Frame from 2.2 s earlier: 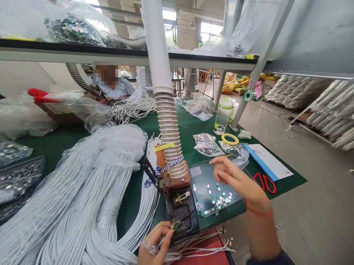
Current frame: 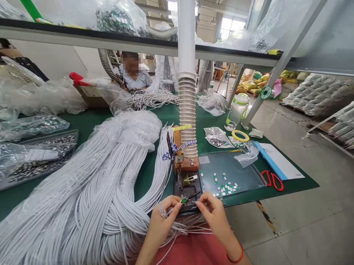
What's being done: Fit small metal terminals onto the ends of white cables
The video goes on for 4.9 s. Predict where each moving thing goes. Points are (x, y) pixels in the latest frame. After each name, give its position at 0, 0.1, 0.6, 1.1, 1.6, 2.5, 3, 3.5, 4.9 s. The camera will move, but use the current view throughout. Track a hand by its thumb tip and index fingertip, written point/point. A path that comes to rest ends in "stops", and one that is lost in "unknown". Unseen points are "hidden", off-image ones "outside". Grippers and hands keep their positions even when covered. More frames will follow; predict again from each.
bunch of white cables: (164, 213) (163, 213) (160, 210) (158, 211) (157, 217) (151, 247) (173, 249) (170, 251) (165, 221)
small green and metal terminal: (184, 200) (183, 200) (180, 200) (180, 198) (179, 203) (217, 213) hidden hidden hidden
left hand: (180, 203)/(180, 213) (180, 203)/(180, 213) (178, 200)/(179, 210) (177, 200)/(179, 208) (176, 207)/(177, 216) (172, 225)/(179, 234) (179, 229)/(191, 255) (187, 239)/(196, 258) (185, 213)/(189, 220)
right hand: (196, 201)/(200, 208) (193, 202)/(196, 209) (186, 201)/(188, 206) (185, 200)/(187, 204) (185, 207)/(189, 212) (215, 211)/(220, 221) (182, 255)/(187, 253) (189, 229)/(189, 237) (217, 178)/(218, 181)

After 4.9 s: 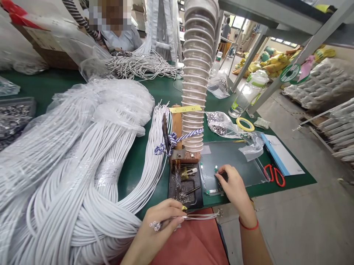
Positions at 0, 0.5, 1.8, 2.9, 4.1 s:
bunch of white cables: (157, 225) (154, 223) (154, 222) (150, 216) (156, 220)
small green and metal terminal: (216, 172) (192, 206) (181, 204) (179, 200) (181, 203)
left hand: (182, 215)/(187, 223) (179, 211)/(183, 217) (172, 206)/(176, 214) (170, 202)/(175, 210) (174, 205)/(179, 214)
right hand: (218, 173)/(220, 176) (193, 206)/(194, 208) (191, 199)/(191, 206) (184, 200)/(185, 206) (185, 202)/(184, 202)

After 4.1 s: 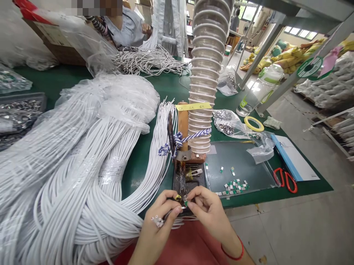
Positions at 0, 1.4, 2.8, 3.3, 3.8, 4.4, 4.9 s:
bunch of white cables: (159, 221) (151, 217) (162, 248) (173, 243) (172, 241) (164, 250) (159, 225)
small green and metal terminal: (185, 204) (182, 202) (217, 233) hidden hidden hidden hidden
left hand: (178, 206)/(183, 215) (175, 202)/(178, 213) (184, 225)/(191, 239) unknown
right hand: (189, 204)/(188, 203) (186, 201)/(188, 208) (215, 230)/(221, 240) (179, 252)/(184, 250) (182, 245)/(187, 255) (187, 229)/(190, 231) (185, 211)/(184, 214)

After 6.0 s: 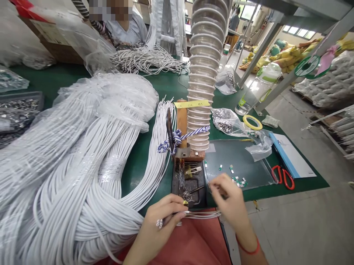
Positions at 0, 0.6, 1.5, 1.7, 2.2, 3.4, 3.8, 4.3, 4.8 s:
bunch of white cables: (161, 222) (161, 221) (154, 216) (154, 217) (155, 218) (153, 213) (155, 215) (156, 217) (154, 215)
small green and metal terminal: (220, 167) (220, 168) (183, 201) (182, 201) (182, 203) (181, 199) stops
left hand: (183, 211)/(187, 217) (181, 208)/(185, 217) (176, 204)/(178, 211) (175, 205)/(178, 212) (174, 204)/(177, 212) (172, 200)/(175, 208) stops
right hand: (213, 186)/(209, 190) (222, 167)/(223, 170) (189, 205)/(185, 205) (188, 205)/(185, 205) (192, 199)/(191, 201) (188, 199)/(192, 202) (186, 199)/(186, 202) (187, 200)/(187, 204) (186, 202)/(186, 207)

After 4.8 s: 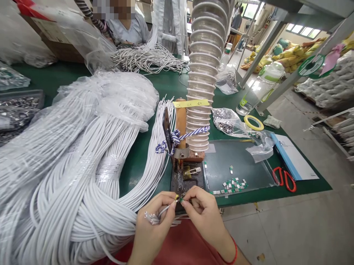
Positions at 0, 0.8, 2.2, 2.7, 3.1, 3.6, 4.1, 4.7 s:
bunch of white cables: (152, 216) (155, 217) (164, 246) (172, 241) (170, 237) (155, 236) (156, 224) (158, 225)
small green and metal terminal: (181, 199) (182, 199) (192, 224) hidden hidden hidden hidden hidden
left hand: (172, 203)/(175, 210) (175, 203)/(177, 216) (184, 224)/(185, 250) (181, 223)/(193, 242) (174, 220)/(194, 242) (182, 221)/(182, 223) (179, 208)/(182, 216) (182, 213)/(187, 219)
right hand: (185, 203)/(185, 209) (190, 201)/(193, 202) (192, 224)/(193, 234) (188, 243)/(183, 243) (177, 236)/(179, 247) (185, 218)/(183, 223) (185, 209)/(183, 212) (193, 215)/(189, 223)

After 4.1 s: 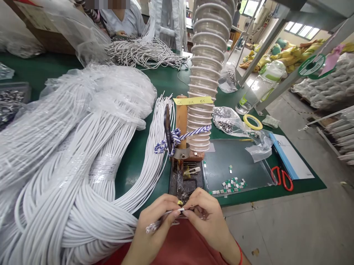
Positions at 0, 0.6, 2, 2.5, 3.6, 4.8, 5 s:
bunch of white cables: (154, 226) (156, 227) (155, 224) (156, 224) (152, 222) (149, 216) (148, 214)
small green and metal terminal: hidden hidden (210, 182) (214, 182) (182, 206) (180, 200) (179, 201)
left hand: (177, 209)/(181, 217) (181, 214)/(186, 220) (179, 210)/(183, 216) (180, 211)/(184, 216) (175, 207)/(177, 218) (171, 200)/(172, 211) (171, 200)/(170, 211)
right hand: (184, 210)/(182, 213) (192, 216)/(188, 225) (213, 183)/(212, 183) (217, 180)/(217, 183) (189, 207)/(181, 207) (186, 200)/(186, 207) (189, 199)/(189, 205)

